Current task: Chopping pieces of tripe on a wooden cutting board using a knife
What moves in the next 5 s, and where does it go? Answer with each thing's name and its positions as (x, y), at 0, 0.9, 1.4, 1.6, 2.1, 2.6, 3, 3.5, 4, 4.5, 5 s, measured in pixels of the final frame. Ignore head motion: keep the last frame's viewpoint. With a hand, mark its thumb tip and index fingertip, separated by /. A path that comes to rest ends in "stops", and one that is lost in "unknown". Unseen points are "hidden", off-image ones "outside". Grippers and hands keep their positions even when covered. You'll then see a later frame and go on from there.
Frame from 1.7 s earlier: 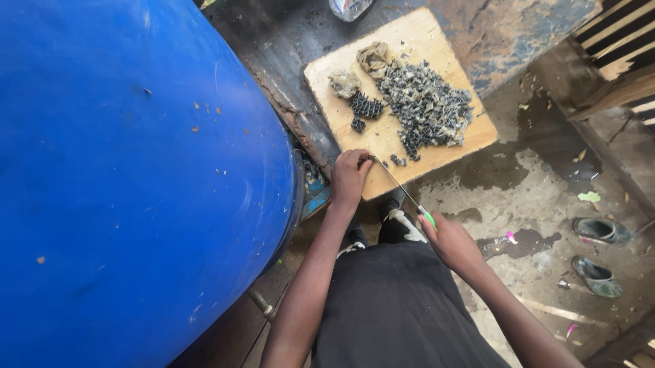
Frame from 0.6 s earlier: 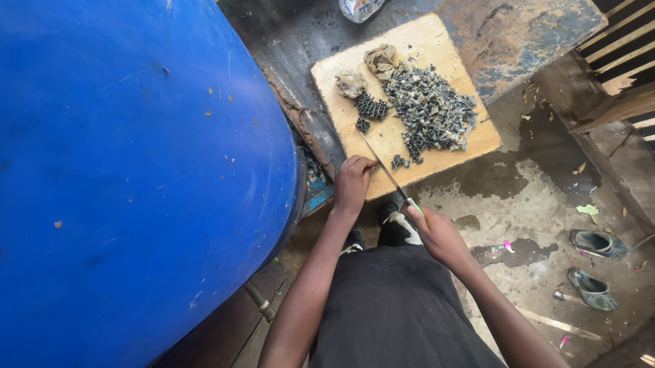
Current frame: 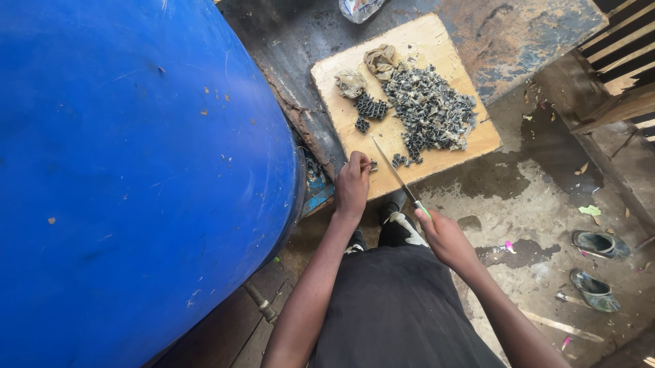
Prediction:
green-handled knife: (403, 185) (406, 190) (393, 189) (390, 185) (408, 188) (413, 216) (415, 194) (410, 178) (399, 187) (407, 186) (394, 192)
dark tripe chunk: hidden hidden hidden hidden hidden hidden (414, 117) (383, 164) (384, 167) (368, 165) (372, 167)
left hand: (369, 167)/(367, 164) (372, 172)/(369, 163) (371, 170)/(370, 167) (372, 170)/(370, 166) (377, 165)/(376, 163) (421, 144)/(423, 134) (426, 123)/(417, 115) (392, 174)/(381, 156) (384, 172)/(381, 167) (371, 167)/(372, 164) (372, 171)/(371, 167)
right hand: (419, 212)/(422, 230) (421, 221)/(428, 237) (408, 212)/(412, 231) (404, 210)/(410, 229) (420, 216)/(424, 233) (418, 234)/(422, 244) (422, 217)/(426, 230) (419, 203)/(420, 221) (409, 212)/(416, 225) (420, 211)/(428, 226) (407, 218)/(413, 234)

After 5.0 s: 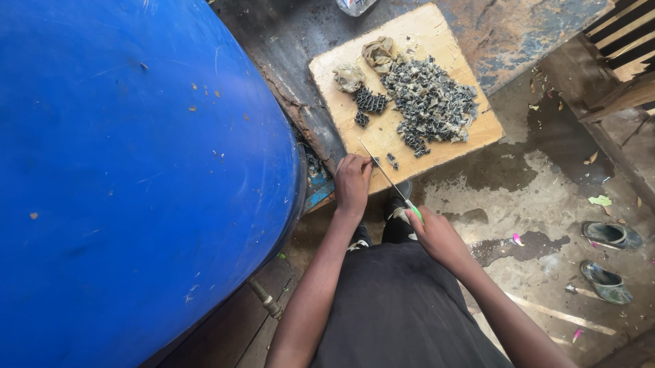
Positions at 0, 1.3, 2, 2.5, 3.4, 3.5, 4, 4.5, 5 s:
green-handled knife: (394, 186) (421, 176) (410, 186) (394, 177) (426, 171) (422, 174) (426, 170) (407, 173) (399, 175)
dark tripe chunk: (372, 162) (392, 158) (382, 160) (375, 162) hidden hidden hidden hidden hidden
small black honeycomb tripe piece: (361, 120) (361, 120) (361, 120) (361, 120) (361, 120) (361, 120) (363, 101) (381, 150) (377, 152)
left hand: (371, 165)/(370, 162) (390, 155)/(389, 146) (366, 167)/(366, 162) (376, 166)/(375, 159) (389, 150)/(385, 148) (386, 137)/(383, 133) (368, 109)/(367, 101) (380, 155)/(380, 150) (376, 152)/(373, 149)
right hand: (407, 212)/(414, 227) (433, 206)/(433, 225) (421, 208)/(425, 225) (411, 205)/(416, 222) (438, 202)/(434, 222) (435, 208)/(433, 227) (438, 199)/(439, 213) (420, 198)/(418, 213) (407, 198)/(415, 209)

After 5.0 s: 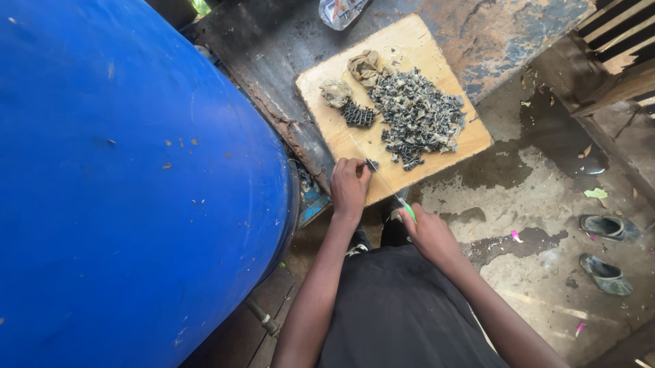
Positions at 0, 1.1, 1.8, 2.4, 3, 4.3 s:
green-handled knife: (390, 189) (390, 192) (391, 203) (378, 195) (388, 197) (400, 194)
small black honeycomb tripe piece: (367, 166) (360, 167) (357, 165) (358, 168) (352, 166) (364, 164)
left hand: (366, 168)/(363, 164) (357, 173)/(355, 170) (350, 172)/(350, 167) (355, 173)/(355, 167) (352, 169)/(351, 164) (367, 166)/(362, 157)
right hand: (398, 213)/(408, 223) (406, 218)/(411, 237) (408, 232)/(415, 248) (390, 220)/(396, 237) (403, 227)/(407, 243) (413, 229)/(415, 244)

